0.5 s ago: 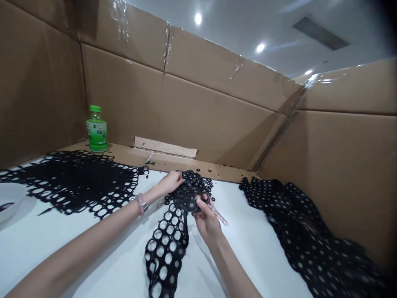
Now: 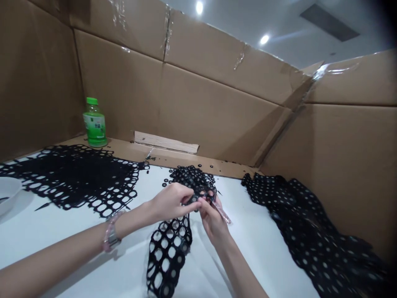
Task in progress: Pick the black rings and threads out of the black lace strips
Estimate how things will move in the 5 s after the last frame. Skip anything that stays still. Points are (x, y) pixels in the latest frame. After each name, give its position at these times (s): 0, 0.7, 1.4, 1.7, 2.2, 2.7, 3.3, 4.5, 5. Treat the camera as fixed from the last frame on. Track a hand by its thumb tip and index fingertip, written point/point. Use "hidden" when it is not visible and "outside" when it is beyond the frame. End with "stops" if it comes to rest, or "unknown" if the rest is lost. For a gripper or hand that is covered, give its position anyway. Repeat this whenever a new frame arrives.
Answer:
black lace strip with large open holes: (172, 237) (182, 234) (181, 226) (179, 225) (181, 228) (186, 224) (184, 222) (196, 205) (198, 212)
pink pen-like picking tool: (221, 212) (221, 213) (233, 212) (228, 212) (232, 216) (225, 214) (230, 210) (230, 217) (242, 211)
left hand: (199, 204)/(184, 207) (194, 199)/(185, 203) (185, 177)/(180, 186) (187, 179)/(184, 182) (208, 203)/(195, 211) (199, 198)/(195, 207) (203, 195)/(198, 204) (208, 206)/(193, 205) (178, 171)/(173, 179)
right hand: (201, 199)/(208, 195) (200, 199)/(207, 195) (213, 200)/(217, 196) (210, 201)/(213, 197) (215, 203)/(218, 199) (203, 197)/(204, 195) (207, 198)/(209, 195) (207, 201)/(214, 193) (218, 201)/(225, 192)

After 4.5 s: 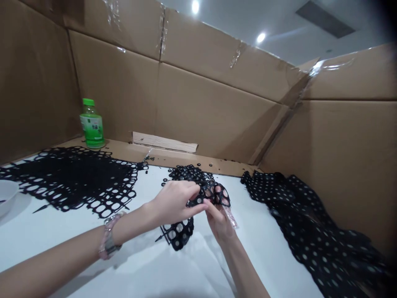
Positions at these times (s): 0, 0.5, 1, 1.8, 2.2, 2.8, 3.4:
black lace strip with large open holes: (194, 203) (196, 210) (196, 210) (190, 208) (188, 206) (197, 204) (200, 208)
pink pen-like picking tool: (228, 214) (239, 208) (237, 207) (224, 212) (224, 211) (229, 212) (239, 206)
left hand: (206, 204)/(191, 203) (176, 170)/(171, 178) (196, 197)/(192, 191) (196, 207)/(198, 196) (193, 206)/(193, 198) (205, 207)/(191, 214) (181, 182)/(176, 187)
right hand: (205, 199)/(212, 191) (216, 199)/(223, 190) (216, 197)/(222, 188) (199, 208)/(200, 208) (201, 212)/(200, 203) (205, 204)/(210, 197) (224, 204)/(223, 196)

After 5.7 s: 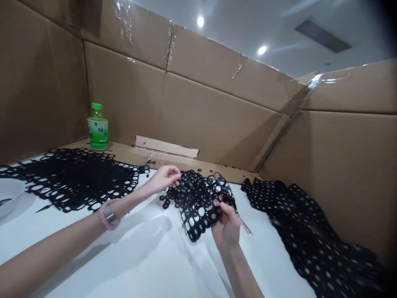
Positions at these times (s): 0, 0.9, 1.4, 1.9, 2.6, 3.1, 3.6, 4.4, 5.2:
black lace strip with large open holes: (205, 209) (212, 194) (208, 207) (202, 223) (187, 208) (203, 193) (213, 195) (200, 196) (206, 195)
pink pen-like picking tool: (240, 220) (227, 218) (238, 216) (236, 214) (223, 216) (227, 220) (248, 217) (228, 212) (229, 214)
left hand: (188, 180)/(185, 182) (202, 209)/(198, 219) (181, 187)/(186, 188) (206, 228)/(207, 219) (193, 203)/(194, 197) (203, 204)/(191, 213) (186, 184)/(181, 191) (200, 197)/(198, 189) (195, 190)/(188, 198)
right hand: (219, 202)/(221, 197) (207, 207)/(212, 207) (218, 208)/(222, 204) (218, 204)/(219, 206) (197, 211)/(200, 205) (203, 205)/(209, 196) (229, 203)/(230, 197) (206, 201)/(207, 197) (210, 201)/(216, 198)

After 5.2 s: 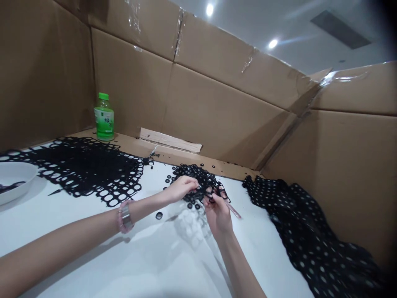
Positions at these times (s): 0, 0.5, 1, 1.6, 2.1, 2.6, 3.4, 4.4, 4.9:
black lace strip with large open holes: (210, 189) (209, 195) (209, 187) (207, 184) (209, 186) (211, 187) (210, 185) (242, 204) (108, 59)
pink pen-like picking tool: (231, 208) (237, 206) (237, 209) (230, 209) (227, 210) (233, 206) (229, 210) (267, 216) (113, 142)
left hand: (198, 183)/(191, 191) (184, 189)/(182, 186) (201, 178)/(204, 193) (202, 191)/(193, 184) (201, 191)/(195, 202) (182, 181)/(179, 187) unknown
right hand: (214, 194)/(219, 192) (219, 192)/(221, 192) (219, 192)/(221, 189) (209, 193)/(216, 187) (206, 194)/(210, 187) (217, 194)/(221, 190) (207, 194)/(213, 189) (256, 191)/(267, 199) (112, 125)/(124, 121)

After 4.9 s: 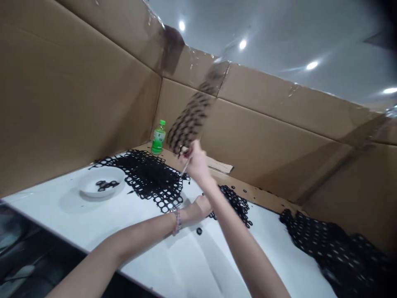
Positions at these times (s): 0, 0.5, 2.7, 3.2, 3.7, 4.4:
black lace strip filled with rings: hidden hidden outside (239, 284) (243, 270) outside
pink pen-like picking tool: (185, 166) (182, 166) (304, 258) (254, 248) (290, 225) outside
right hand: (187, 154)/(193, 151) (190, 169)/(195, 171) (309, 263)/(317, 277) (248, 238)/(253, 253) (298, 210)/(274, 213) outside/(248, 293)

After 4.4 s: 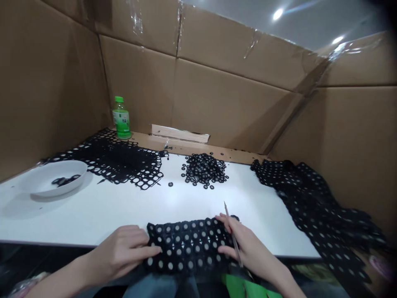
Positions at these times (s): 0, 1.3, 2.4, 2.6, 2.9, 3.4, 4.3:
black lace strip filled with rings: (191, 244) (212, 230) (217, 227) stops
pink pen-like picking tool: (233, 235) (235, 183) (211, 207) (211, 208) (210, 209) (219, 201) (212, 208)
left hand: (140, 252)/(159, 253) (181, 222)/(183, 216) (180, 213)/(174, 224) (181, 213)/(176, 224) (181, 213)/(176, 224) (192, 212)/(185, 217) (190, 212)/(185, 219)
right hand: (225, 239)/(221, 222) (243, 177)/(227, 179) (188, 209)/(197, 212) (187, 210)/(195, 213) (188, 209)/(197, 213) (201, 194)/(209, 201) (195, 209)/(202, 213)

